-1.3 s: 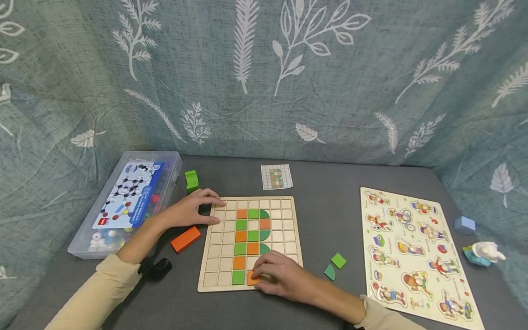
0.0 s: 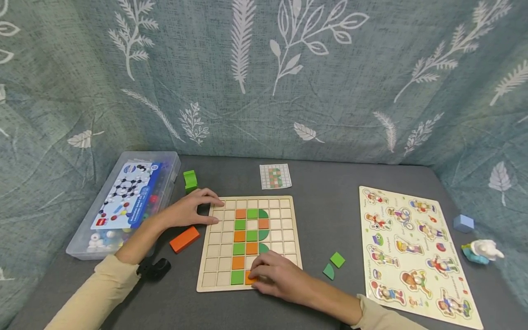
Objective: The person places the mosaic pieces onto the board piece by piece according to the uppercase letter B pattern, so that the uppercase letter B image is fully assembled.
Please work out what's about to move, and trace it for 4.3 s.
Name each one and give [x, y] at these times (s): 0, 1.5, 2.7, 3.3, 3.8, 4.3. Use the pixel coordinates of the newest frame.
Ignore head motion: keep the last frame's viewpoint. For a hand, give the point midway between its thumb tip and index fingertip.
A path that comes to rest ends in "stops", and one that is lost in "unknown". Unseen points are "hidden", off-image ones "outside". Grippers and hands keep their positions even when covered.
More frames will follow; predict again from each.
dark green quarter-circle tile: [329, 271] [329, 272] [302, 276] [263, 275] stops
right hand: [241, 278] [320, 274] [291, 278] [254, 276] [302, 252] [320, 252]

